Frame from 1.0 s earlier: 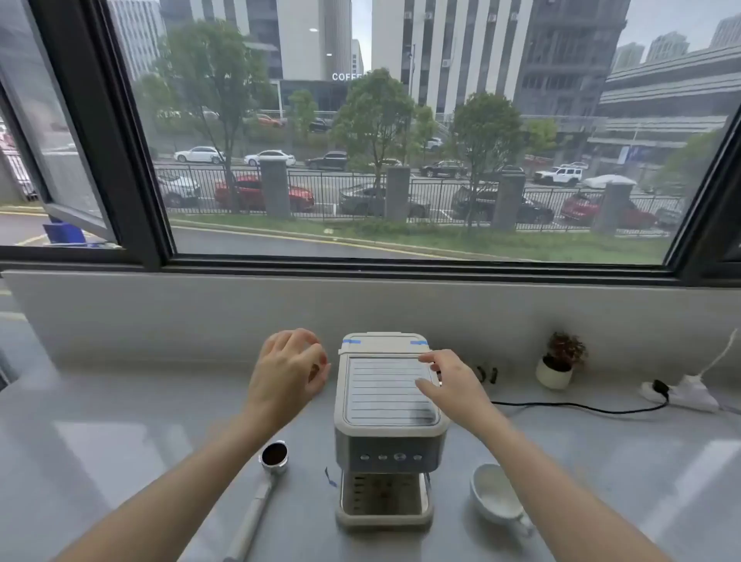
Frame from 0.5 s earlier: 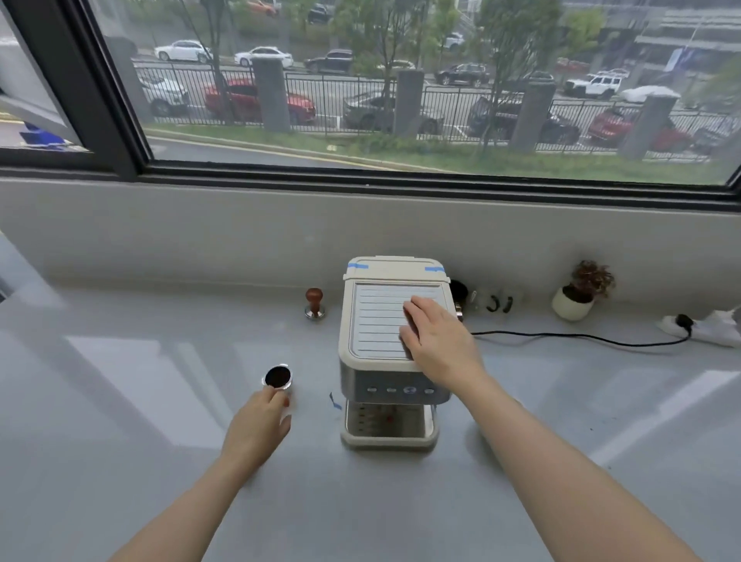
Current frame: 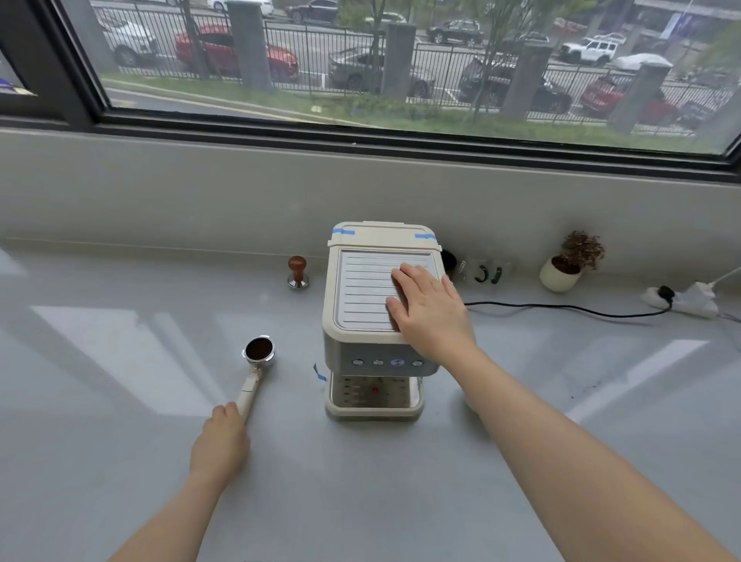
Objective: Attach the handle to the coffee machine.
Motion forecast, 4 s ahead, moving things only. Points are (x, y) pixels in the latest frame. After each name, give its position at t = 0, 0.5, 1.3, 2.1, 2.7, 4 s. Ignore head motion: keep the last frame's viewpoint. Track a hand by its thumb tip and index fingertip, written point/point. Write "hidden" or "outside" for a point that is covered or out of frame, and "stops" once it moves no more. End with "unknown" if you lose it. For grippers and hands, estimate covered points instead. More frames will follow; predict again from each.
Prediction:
portafilter with cream handle: (251, 384) (254, 400) (329, 439) (320, 421) (331, 415) (363, 432)
left hand: (231, 437)/(231, 428) (242, 437)/(234, 436) (308, 414)/(313, 400) (309, 405)/(317, 388) (323, 401)/(327, 381) (362, 407)/(356, 421)

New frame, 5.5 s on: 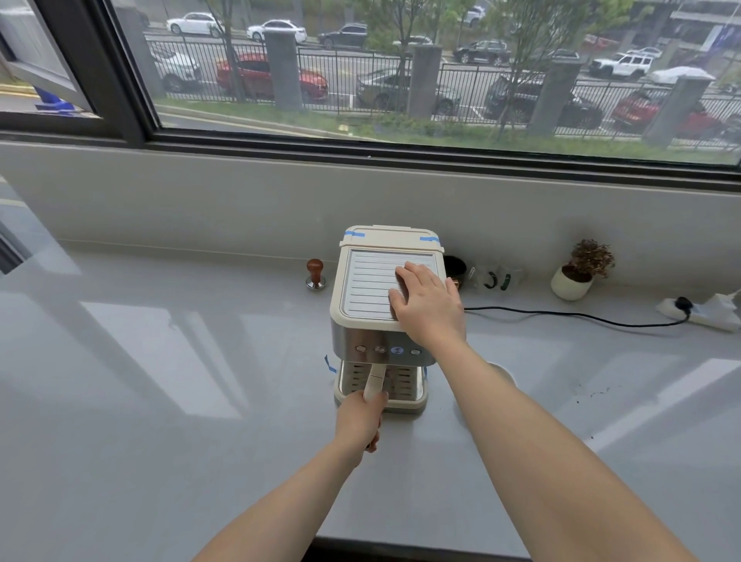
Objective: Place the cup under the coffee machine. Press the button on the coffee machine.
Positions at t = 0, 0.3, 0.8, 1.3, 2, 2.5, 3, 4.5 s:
white cup: (501, 377) (501, 377) (492, 387) (490, 389) (397, 382) (387, 378) stops
left hand: (381, 394)/(381, 410) (380, 393)/(380, 407) (382, 395)/(381, 407) (381, 394)/(381, 407) (381, 396)/(382, 404) (379, 396)/(382, 403) (378, 393)/(380, 405) (375, 417)/(369, 411)
right hand: (397, 288)/(402, 267) (416, 297)/(409, 283) (501, 404)/(504, 417) (500, 407)/(497, 419) (414, 376)/(415, 391) (399, 371)/(396, 379) (402, 370)/(399, 383) (398, 348)/(423, 304)

